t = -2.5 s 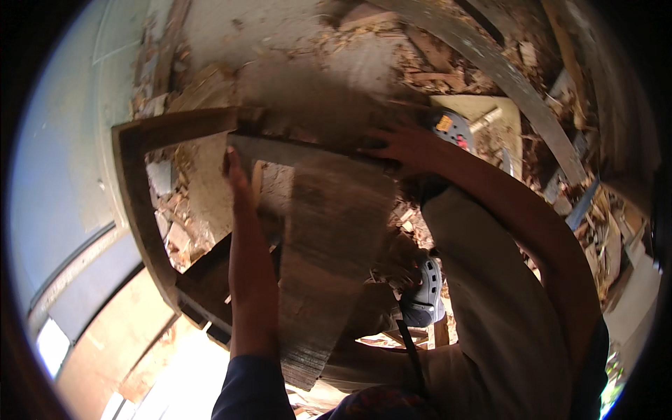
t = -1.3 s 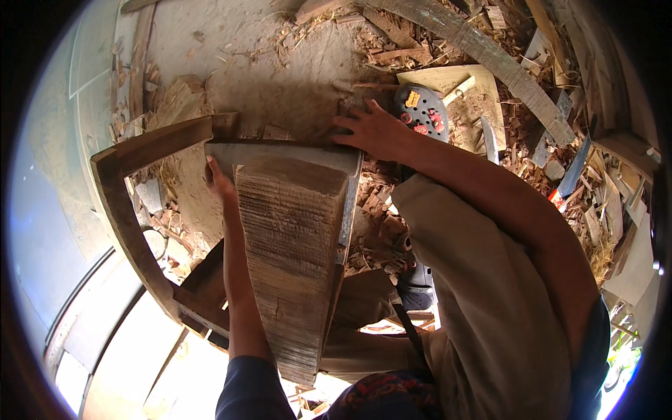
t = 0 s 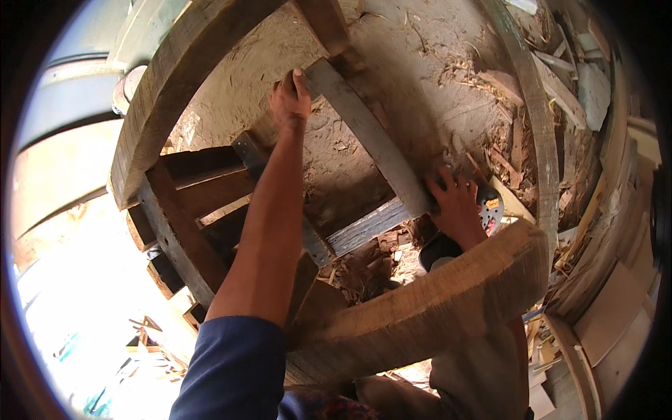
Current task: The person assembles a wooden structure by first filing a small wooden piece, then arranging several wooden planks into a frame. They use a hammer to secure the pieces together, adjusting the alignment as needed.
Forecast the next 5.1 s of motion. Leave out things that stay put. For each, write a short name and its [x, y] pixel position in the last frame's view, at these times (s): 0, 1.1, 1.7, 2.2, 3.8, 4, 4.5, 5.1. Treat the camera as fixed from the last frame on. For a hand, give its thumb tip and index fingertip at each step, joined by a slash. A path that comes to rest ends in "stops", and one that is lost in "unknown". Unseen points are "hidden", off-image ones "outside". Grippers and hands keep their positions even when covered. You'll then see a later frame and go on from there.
short dark wooden beam with a pale stripe: [370, 136] [367, 138] [368, 137] [361, 138] [359, 141] [365, 140] [351, 136] [351, 134]
left hand: [299, 69]/[299, 71] [302, 77]/[297, 73] [309, 70]/[303, 72] [300, 71]/[297, 80] [348, 85]/[331, 109] [353, 84]/[325, 103] [349, 85]/[318, 117] [343, 80]/[345, 93]
right hand: [432, 214]/[428, 178] [436, 208]/[422, 180] [413, 221]/[422, 176] [422, 205]/[419, 179] [392, 213]/[410, 174] [396, 207]/[413, 170] [482, 175]/[481, 179] [481, 290]/[485, 297]

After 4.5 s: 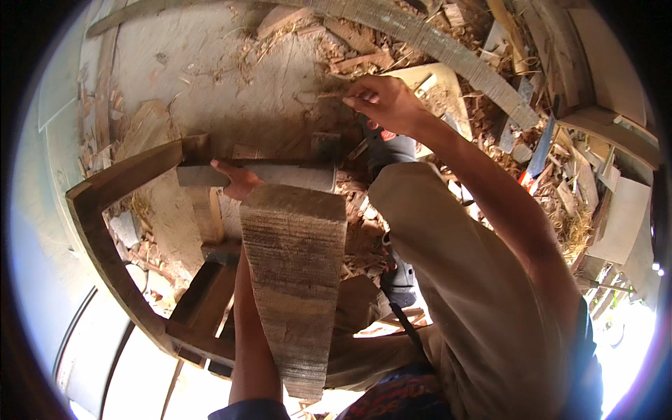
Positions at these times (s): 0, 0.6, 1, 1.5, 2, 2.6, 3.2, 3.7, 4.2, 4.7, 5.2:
short dark wooden beam with a pale stripe: [258, 175] [260, 171] [252, 177] [250, 173] [260, 177] [262, 174] [263, 173] [262, 177] [267, 173] [265, 176] [275, 169]
machete with a wooden handle: [459, 141] [459, 141] [465, 164] [458, 148] [433, 105] [350, 77] [282, 66] [232, 109] [222, 119] [219, 126] [219, 120]
left hand: [213, 158]/[232, 187] [210, 157]/[229, 152] [203, 161]/[219, 146] [205, 161]/[221, 149] [212, 163]/[231, 170] [220, 162]/[242, 165] [229, 159]/[245, 173] [230, 165]/[241, 176] [230, 157]/[242, 179] [237, 163]/[247, 188] [238, 159]/[247, 180]
right hand: [345, 100]/[357, 99] [475, 168]/[489, 166] [463, 182]/[480, 172] [444, 156]/[460, 137] [433, 112]/[436, 105] [437, 146]/[442, 133] [328, 49]/[326, 26] [257, 79]/[249, 62] [240, 99]/[233, 91] [233, 103]/[227, 98] [234, 98]/[228, 91]

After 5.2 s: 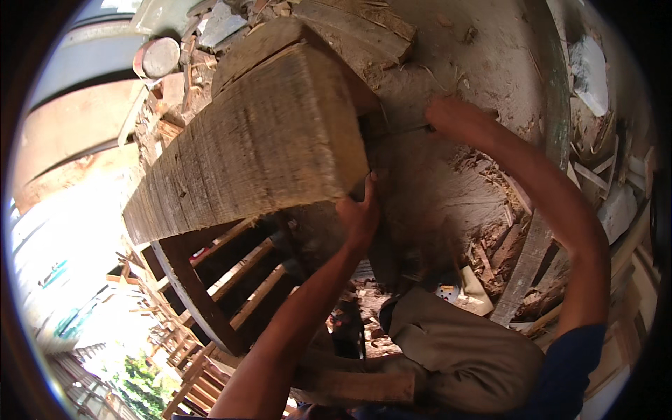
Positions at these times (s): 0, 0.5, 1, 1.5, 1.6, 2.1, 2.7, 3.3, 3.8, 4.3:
short dark wooden beam with a pale stripe: [375, 215] [384, 257] [381, 239] [365, 197] stops
machete with a wooden handle: [407, 130] [424, 133] [403, 132] [479, 201] [464, 228] [443, 232] [441, 236] [442, 237] [432, 236] [442, 230]
left hand: [373, 174]/[348, 176] [377, 175]/[356, 173] [374, 181]/[348, 177] [373, 174]/[339, 174] [372, 170]/[337, 169] [370, 168]/[330, 172] [370, 170]/[330, 173] [373, 169]/[336, 170] [371, 168]/[342, 171] [376, 168]/[341, 170]
right hand: [434, 136]/[439, 123] [431, 142]/[434, 129] [424, 136]/[428, 124] [518, 206]/[524, 190] [505, 227]/[511, 216] [476, 221]/[480, 219] [474, 227]/[477, 223] [476, 231]/[480, 228] [457, 236]/[459, 227] [477, 219]/[477, 212]

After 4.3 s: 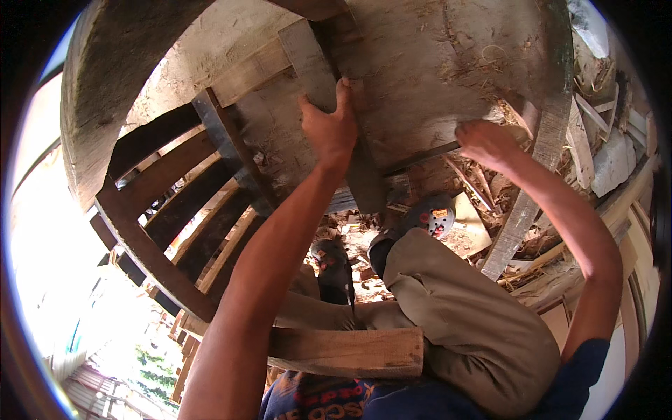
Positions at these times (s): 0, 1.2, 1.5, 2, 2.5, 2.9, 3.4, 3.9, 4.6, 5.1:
short dark wooden beam with a pale stripe: [336, 115] [334, 118] [332, 121] [360, 148] [371, 159] [389, 153] [405, 152] [394, 140] [374, 137] [431, 132]
machete with a wooden handle: [430, 154] [440, 107] stops
left hand: [347, 81]/[308, 91] [345, 80]/[299, 80] [321, 79]/[306, 84] [296, 157]/[328, 105] [301, 181]/[329, 69] [309, 168]/[323, 60] [303, 154]/[327, 69] [354, 168]/[371, 71] [377, 190]/[401, 107] [401, 196]/[426, 163]
right hand: [470, 143]/[469, 134] [436, 157]/[454, 135] [381, 219]/[394, 189] [431, 216]/[456, 186] [451, 215]/[488, 186] [471, 223]/[512, 192] [485, 230]/[529, 189] [491, 205]/[528, 166] [483, 192]/[519, 154] [445, 198]/[457, 163]

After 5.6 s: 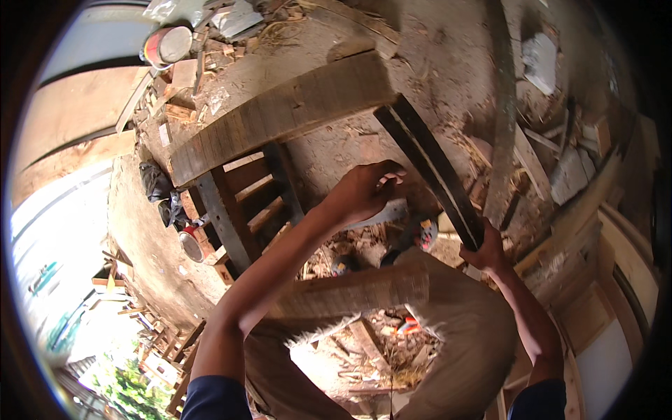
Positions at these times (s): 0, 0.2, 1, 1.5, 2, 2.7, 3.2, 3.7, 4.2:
short dark wooden beam with a pale stripe: [436, 168] [449, 196] [484, 286] [455, 297] [430, 305] [385, 324] [395, 310] [423, 247] [424, 252]
wooden chair frame with slats: [284, 189] [284, 189] [287, 159] [241, 116] [258, 146] [280, 136] stops
long curved plank with green paint traces: [504, 94] [504, 94] [504, 94] [504, 94] [504, 94] [504, 94] [504, 94] [504, 94] [453, 186]
left hand: [392, 182]/[402, 172] [383, 218]/[387, 208] [376, 258]/[346, 223] [252, 140]/[256, 114] [307, 258]/[305, 222] [338, 310]/[373, 273] [382, 307]/[405, 295] [408, 245]/[423, 232] [406, 247]/[427, 235]
right hand: [462, 247]/[471, 221] [466, 282]/[477, 260] [432, 356]/[440, 348] [396, 378]/[410, 367] [373, 385]/[395, 367] [347, 376]/[369, 363] [400, 349]/[419, 329] [457, 281]/[477, 285] [413, 276]/[438, 275]

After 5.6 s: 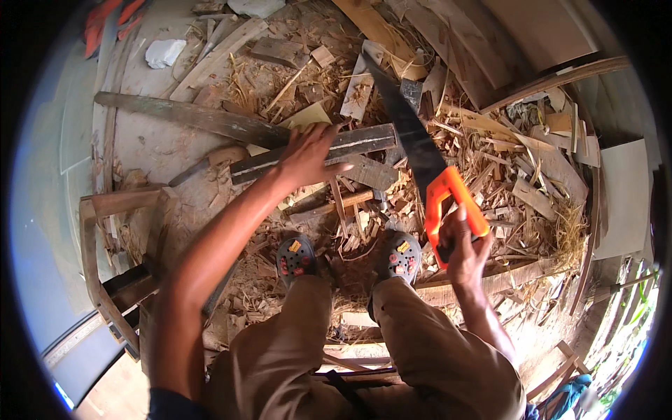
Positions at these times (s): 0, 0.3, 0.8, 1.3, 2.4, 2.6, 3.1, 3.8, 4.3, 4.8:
hand saw with an orange handle: [422, 155] [489, 76] [379, 178] [386, 190] [377, 170] [388, 206] [386, 194] [379, 155] [380, 173] [389, 203]
left hand: [342, 161]/[330, 124] [345, 129]/[328, 123] [357, 146]/[339, 125] [363, 148]/[343, 124] [355, 134]/[339, 123] [347, 128]/[339, 126] [346, 126]/[339, 130] [344, 121]/[337, 124] stops
right hand: [458, 214]/[452, 222] [545, 143]/[523, 178] [388, 230]/[390, 233] [389, 241]/[392, 246] [387, 228]/[391, 238] [396, 259]/[397, 263] [395, 245]/[396, 247] [391, 216]/[391, 223] [396, 233]/[395, 238] [405, 256]/[402, 242]

